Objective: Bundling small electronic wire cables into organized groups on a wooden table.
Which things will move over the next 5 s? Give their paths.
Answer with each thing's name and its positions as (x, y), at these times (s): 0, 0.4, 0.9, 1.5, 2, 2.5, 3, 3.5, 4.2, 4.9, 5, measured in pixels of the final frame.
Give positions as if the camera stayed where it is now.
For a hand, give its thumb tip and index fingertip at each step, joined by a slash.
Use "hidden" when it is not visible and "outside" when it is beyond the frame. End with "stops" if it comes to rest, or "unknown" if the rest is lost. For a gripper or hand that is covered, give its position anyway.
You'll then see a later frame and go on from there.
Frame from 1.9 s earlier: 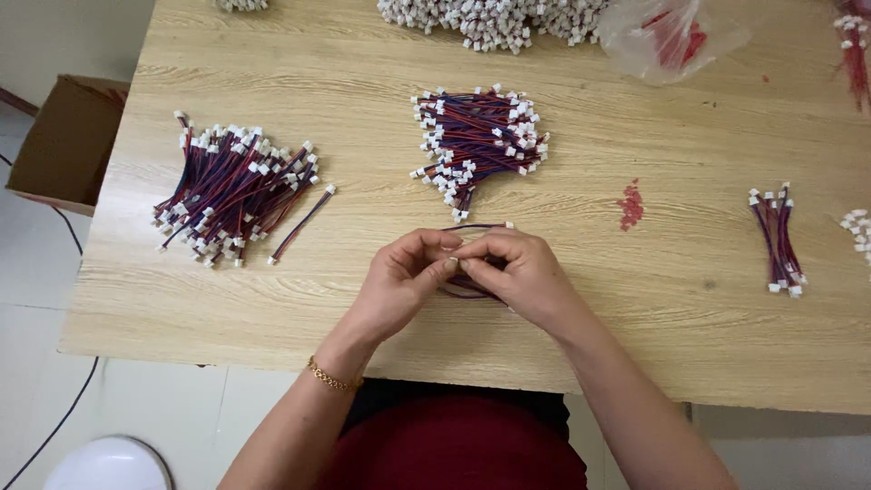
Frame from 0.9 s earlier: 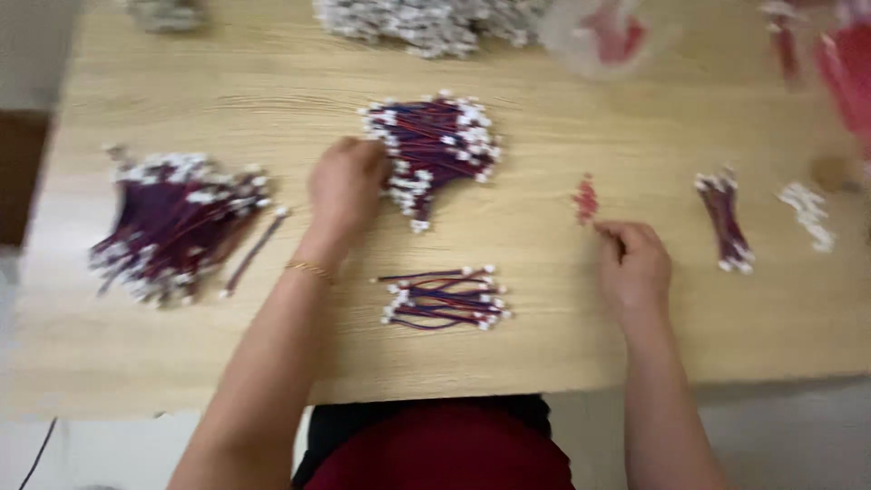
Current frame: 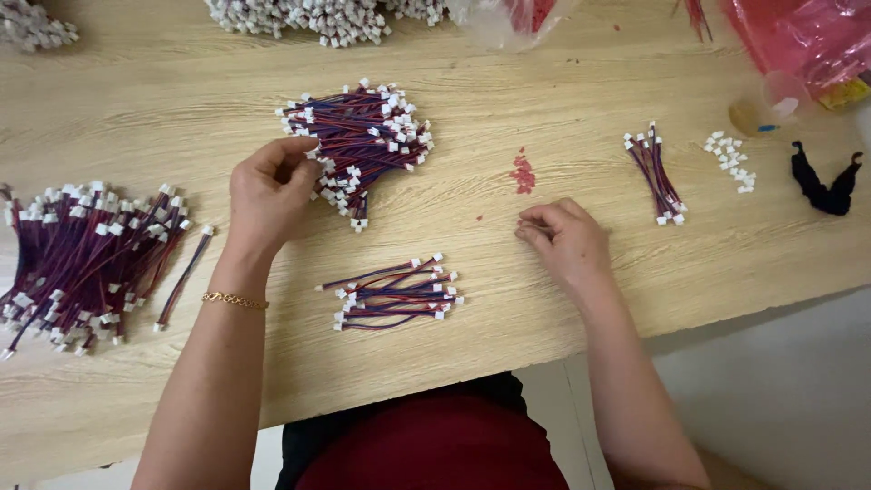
red and blue cable with white connectors: hidden hidden hidden (364, 146) (365, 208) (352, 275) (352, 285) (360, 286) (390, 291) hidden hidden
left hand: (313, 168)/(316, 144) (317, 163)/(317, 149) (311, 160)/(314, 148) (337, 149)/(336, 141) (328, 203)/(334, 197) (344, 258)/(335, 239) (347, 271)/(338, 249) (350, 277)/(338, 251) (317, 268)/(318, 258) (359, 186)/(348, 173) (360, 192)/(348, 177)
right hand: (522, 232)/(522, 218) (525, 215)/(530, 216) (532, 214)/(525, 211) (477, 247)/(476, 230) (374, 246)/(367, 235) (343, 273)/(334, 269) (345, 281)/(345, 273) (370, 286)/(359, 271) (475, 224)/(477, 211) (492, 220)/(496, 212) (496, 218)/(497, 208)

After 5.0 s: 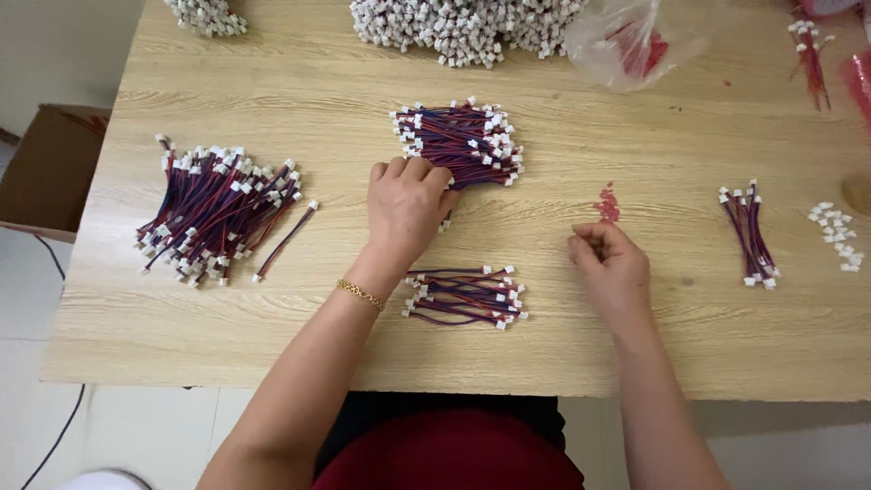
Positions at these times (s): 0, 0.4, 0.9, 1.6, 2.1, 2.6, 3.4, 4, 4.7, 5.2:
red and blue cable with white connectors: hidden (476, 176) (472, 166) (456, 246) (457, 252) (459, 252) (470, 267) stops
left hand: (451, 195)/(445, 180) (451, 190)/(444, 176) (438, 181)/(431, 162) (436, 233)/(445, 235) (435, 233)/(444, 236) (439, 235)/(447, 237) (446, 195)/(444, 186) (447, 198)/(445, 190) (443, 201)/(439, 184) (447, 190)/(444, 183)
right hand: (574, 243)/(577, 234) (566, 247)/(567, 236) (537, 249)/(541, 235) (448, 237)/(444, 228) (442, 238)/(441, 228) (450, 243)/(448, 231) (593, 237)/(588, 224) (599, 251)/(598, 239) (580, 260)/(587, 256) (546, 259)/(544, 246)

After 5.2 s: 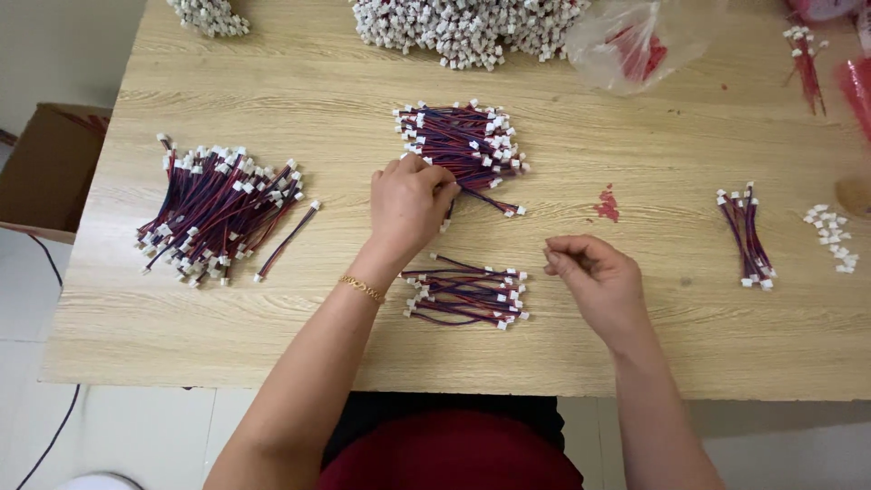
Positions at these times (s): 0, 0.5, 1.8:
red and blue cable with white connectors: (479, 176) (491, 204) (457, 256)
left hand: (452, 189)/(449, 182) (441, 219)/(442, 225) (437, 251)/(436, 257)
right hand: (551, 258)/(549, 245) (469, 241)/(467, 230) (445, 256)/(443, 250)

